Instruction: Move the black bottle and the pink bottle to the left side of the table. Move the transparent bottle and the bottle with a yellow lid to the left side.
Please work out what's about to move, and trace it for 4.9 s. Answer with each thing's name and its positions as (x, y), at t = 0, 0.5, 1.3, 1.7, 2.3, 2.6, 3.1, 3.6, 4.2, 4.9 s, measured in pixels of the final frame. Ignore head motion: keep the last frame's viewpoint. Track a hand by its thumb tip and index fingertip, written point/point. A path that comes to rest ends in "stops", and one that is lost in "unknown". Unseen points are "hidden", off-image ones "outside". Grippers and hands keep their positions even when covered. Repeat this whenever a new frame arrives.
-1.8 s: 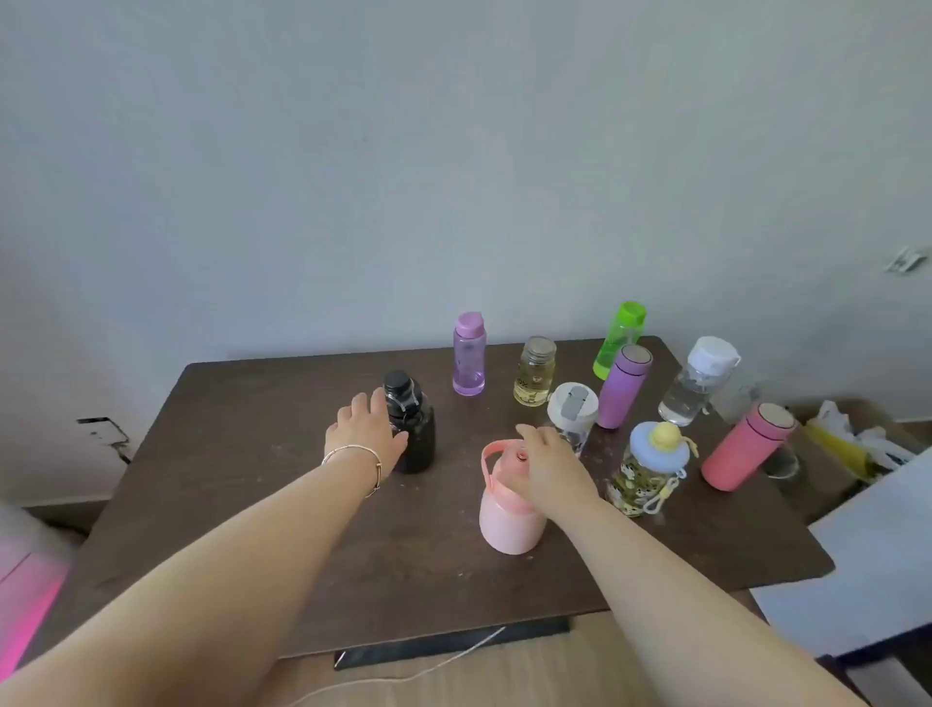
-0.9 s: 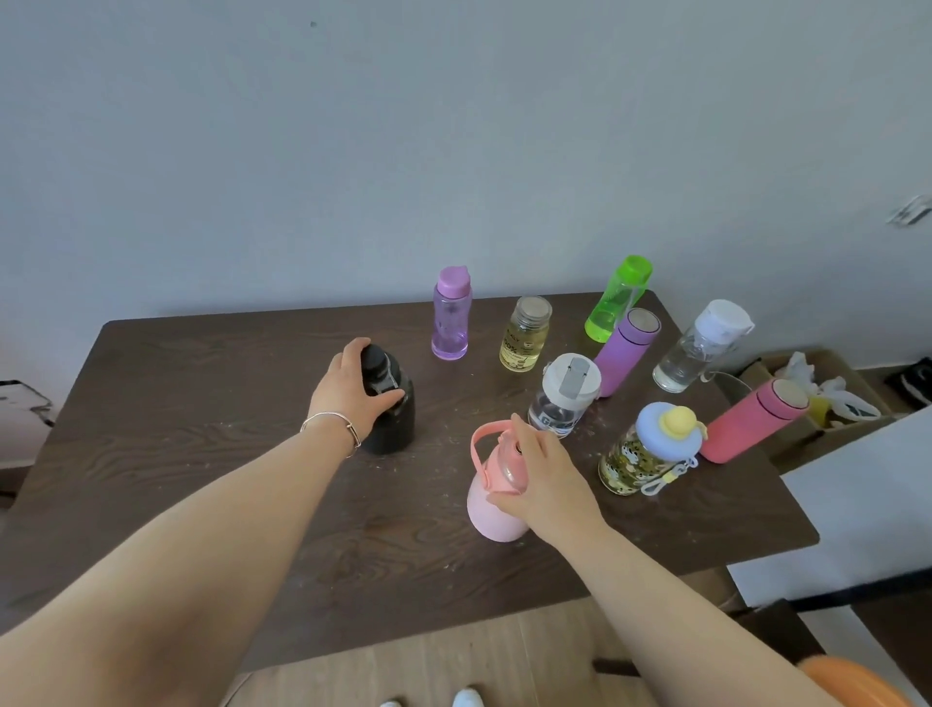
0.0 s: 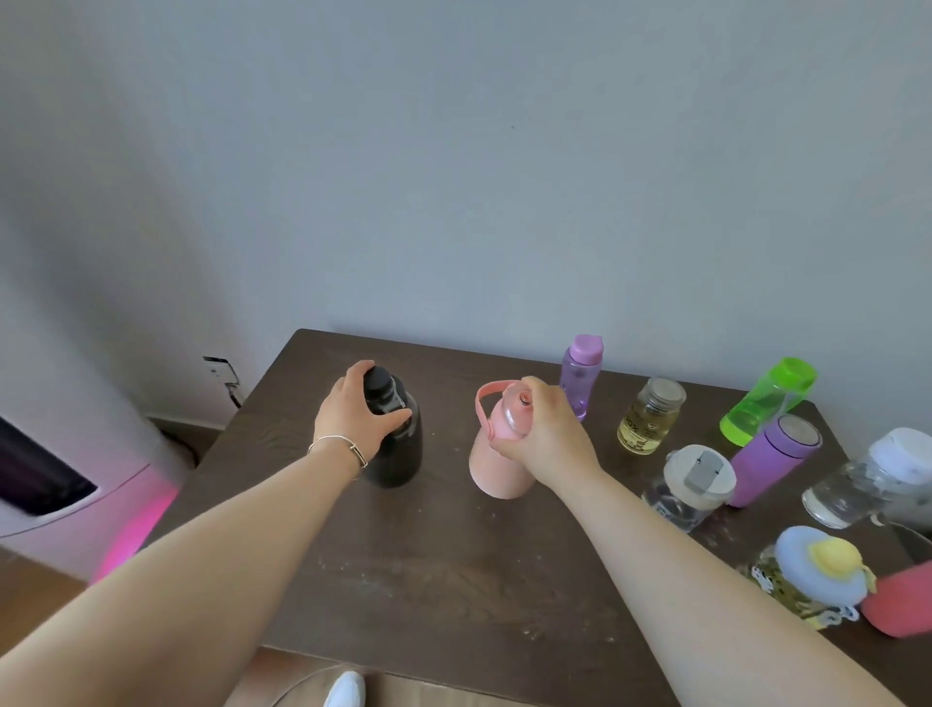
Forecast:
large black bottle: (392, 430) (322, 358) (335, 325) (336, 328) (330, 321) stops
wide pink bottle with handle: (501, 449) (413, 370) (388, 340) (390, 342) (399, 339) stops
patterned bottle with blue and yellow lid: (808, 580) (808, 580) (808, 580) (808, 580) (808, 580) (808, 580) (808, 580) (808, 580) (772, 577) (782, 586)
left hand: (406, 410)/(371, 363) (325, 338)/(304, 300) (333, 305)/(322, 273) (330, 308)/(321, 274) (339, 317)/(328, 268) (381, 349)/(373, 296) (526, 452)/(515, 383) (663, 500)/(657, 421) (713, 505)/(703, 440) (712, 512)/(689, 456)
right hand: (485, 438)/(514, 389) (397, 352)/(432, 320) (371, 324)/(401, 296) (372, 326)/(403, 298) (399, 331)/(425, 294) (462, 368)/(489, 333) (627, 483)/(669, 429) (790, 571)/(851, 524) (773, 570)/(831, 531) (781, 575)/(839, 544)

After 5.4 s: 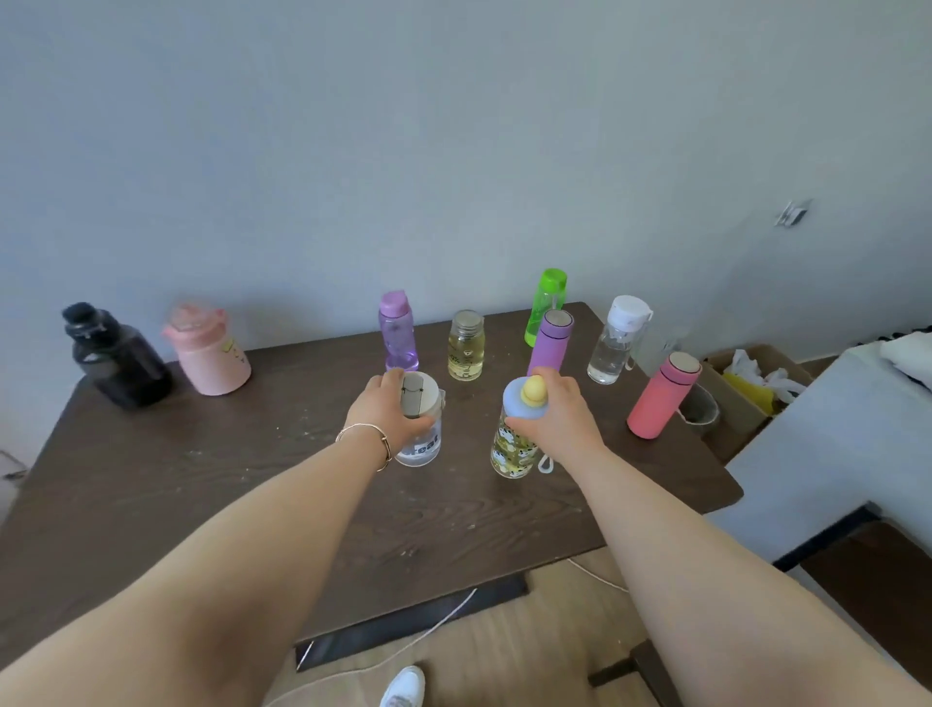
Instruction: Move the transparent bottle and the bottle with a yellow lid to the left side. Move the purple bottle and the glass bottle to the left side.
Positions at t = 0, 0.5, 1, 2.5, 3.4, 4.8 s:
wide transparent bottle with white and grey lid: (419, 420) (258, 434) (108, 439) (108, 408) (99, 406) (99, 406)
patterned bottle with blue and yellow lid: (520, 429) (384, 423) (238, 412) (177, 390) stops
left hand: (442, 408)/(410, 383) (267, 415)/(227, 401) (102, 417)/(70, 399) (95, 402)/(64, 369) (291, 424)/(276, 365) (401, 332)/(390, 290)
right hand: (510, 423)/(529, 379) (361, 420)/(380, 370) (200, 407)/(224, 360) (146, 392)/(175, 335) (384, 420)/(404, 368) (450, 339)/(478, 302)

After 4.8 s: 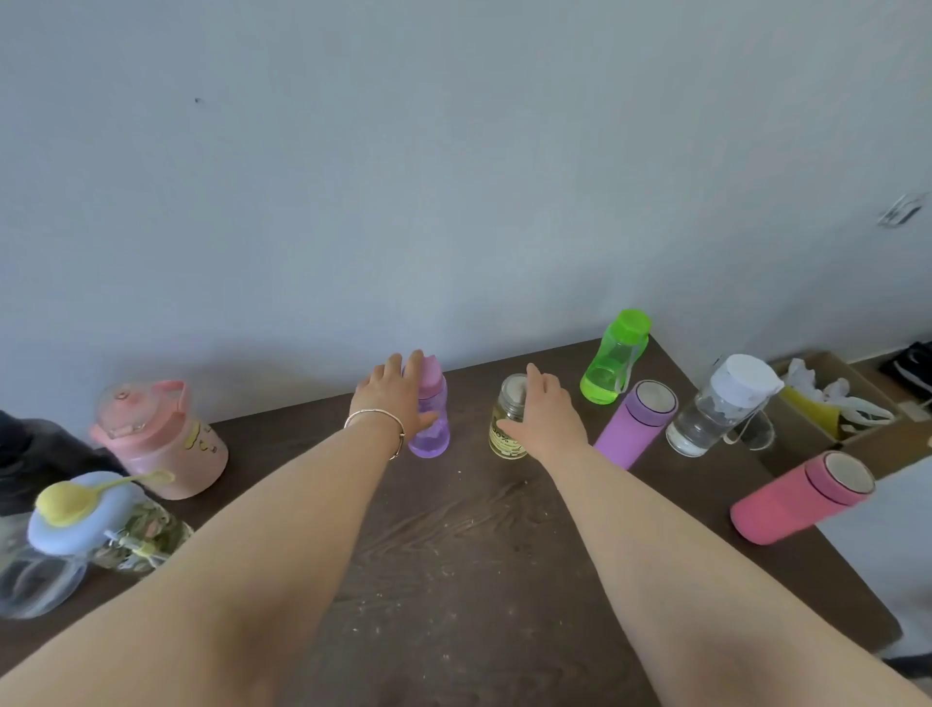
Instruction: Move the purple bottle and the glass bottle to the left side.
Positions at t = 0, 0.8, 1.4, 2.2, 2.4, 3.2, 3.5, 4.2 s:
translucent purple bottle: (430, 408) (424, 411) (270, 610) outside outside outside outside outside
glass bottle with grey lid: (510, 417) (515, 443) (461, 567) (150, 646) (124, 648) (128, 635) (128, 633) (140, 634)
left hand: (432, 416)/(414, 353) (427, 417)/(409, 355) (289, 617)/(212, 528) outside outside outside outside outside
right hand: (499, 422)/(534, 365) (507, 456)/(529, 397) (450, 616)/(464, 508) outside/(106, 590) outside/(75, 598) (49, 697)/(85, 590) (56, 699)/(88, 587) (243, 674)/(251, 577)

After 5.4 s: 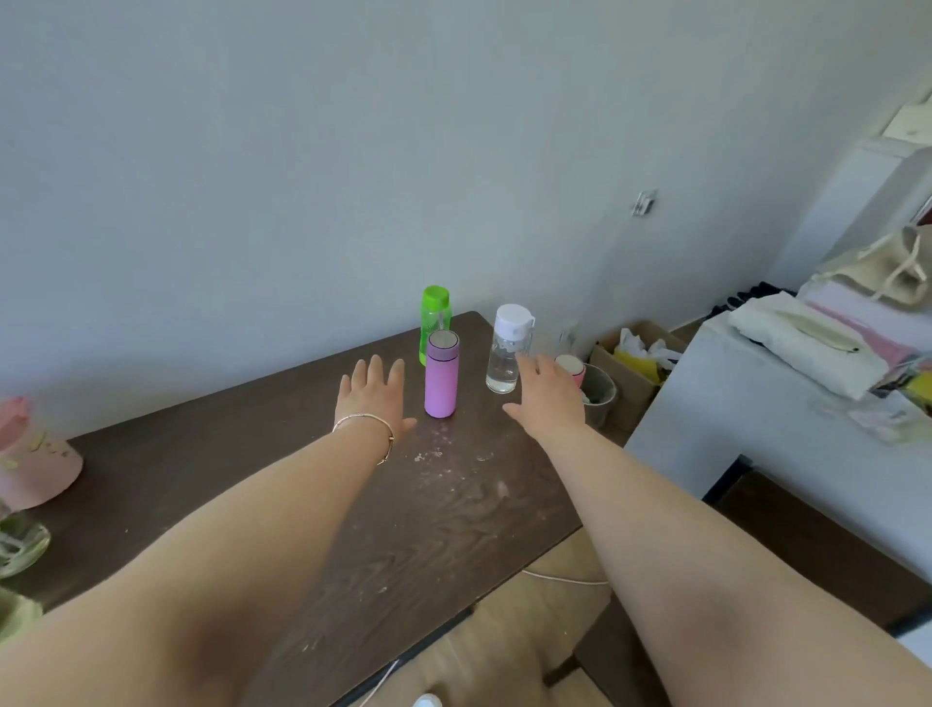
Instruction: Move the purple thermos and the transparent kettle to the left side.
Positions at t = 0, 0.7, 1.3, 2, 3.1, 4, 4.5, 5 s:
purple thermos: (441, 375) (446, 376) (441, 378) (354, 448) outside outside outside outside
slim transparent bottle with white cap: (507, 348) (506, 351) (504, 355) (445, 427) (64, 645) outside outside outside
left hand: (412, 418)/(393, 356) (448, 373)/(439, 332) (444, 372)/(430, 335) (361, 447)/(331, 397) outside outside outside outside
right hand: (505, 404)/(522, 355) (502, 338)/(512, 305) (492, 341)/(505, 311) (439, 424)/(445, 375) outside outside outside outside

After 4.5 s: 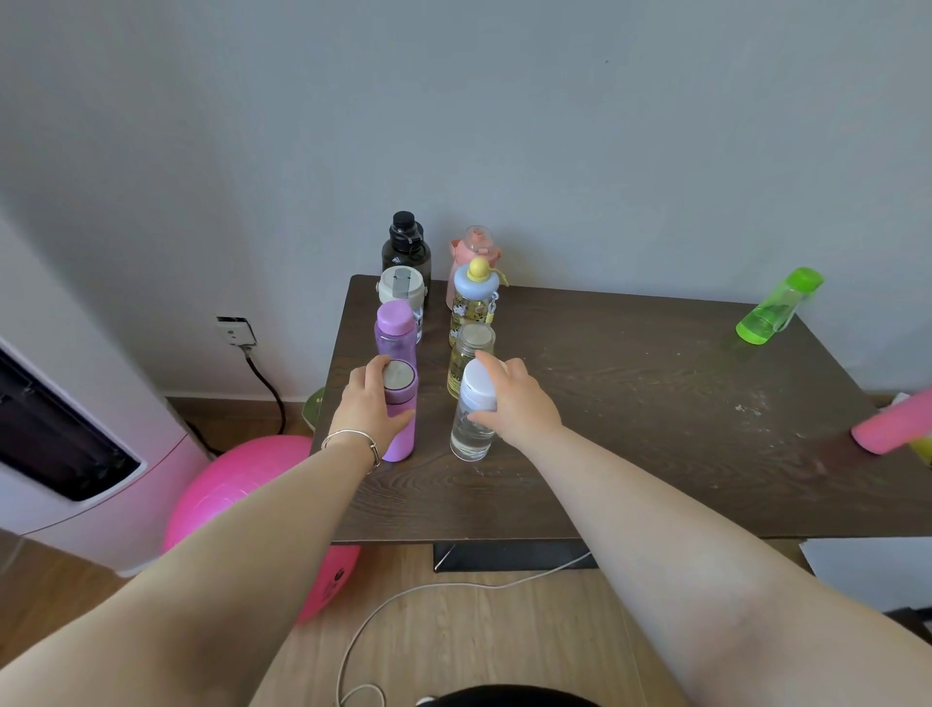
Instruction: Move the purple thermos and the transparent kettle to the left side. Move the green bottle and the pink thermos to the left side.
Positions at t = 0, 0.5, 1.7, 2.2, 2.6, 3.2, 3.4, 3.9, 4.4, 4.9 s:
green bottle: (779, 306) (779, 306) (779, 306) (779, 306) (779, 306) (782, 311) (794, 313) (823, 344) (760, 410) (606, 450)
pink thermos: (894, 423) (894, 423) (894, 423) (894, 423) (903, 417) (900, 415) (902, 413) (913, 401) (863, 429) (716, 447)
left hand: (406, 416)/(388, 363) (433, 396)/(405, 340) (842, 402)/(840, 349) (839, 339)/(841, 295) (823, 308)/(826, 273) (804, 301)/(799, 276) (816, 305)/(810, 279) (856, 334)/(851, 299) (803, 398)/(786, 352) (644, 443)/(618, 388)
right hand: (473, 417)/(481, 355) (522, 421)/(527, 353) outside outside (927, 394)/outside (920, 391)/outside (922, 387)/outside outside (907, 414)/(911, 376) (750, 434)/(747, 387)

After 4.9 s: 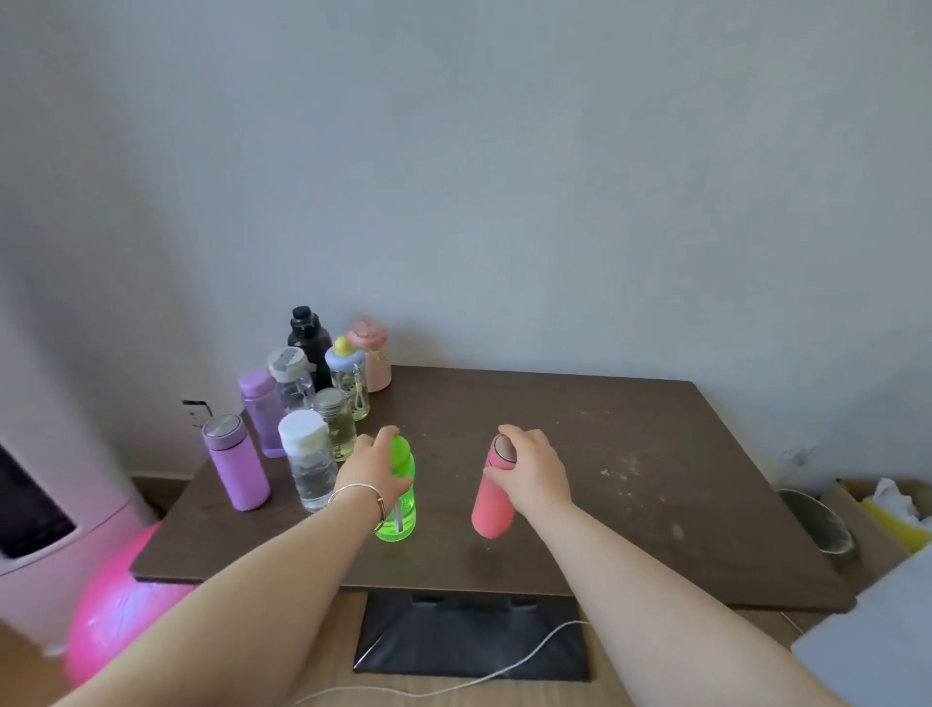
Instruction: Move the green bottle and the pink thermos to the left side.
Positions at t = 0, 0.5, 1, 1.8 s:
green bottle: (398, 491) (242, 519) (209, 516) (214, 509)
pink thermos: (495, 488) (285, 508) (222, 502) (235, 507)
left hand: (407, 477)/(394, 431) (242, 506)/(242, 458) (202, 508)/(207, 462) (208, 499)/(214, 454)
right hand: (492, 467)/(501, 428) (303, 486)/(323, 446) (249, 489)/(268, 456) (259, 498)/(277, 463)

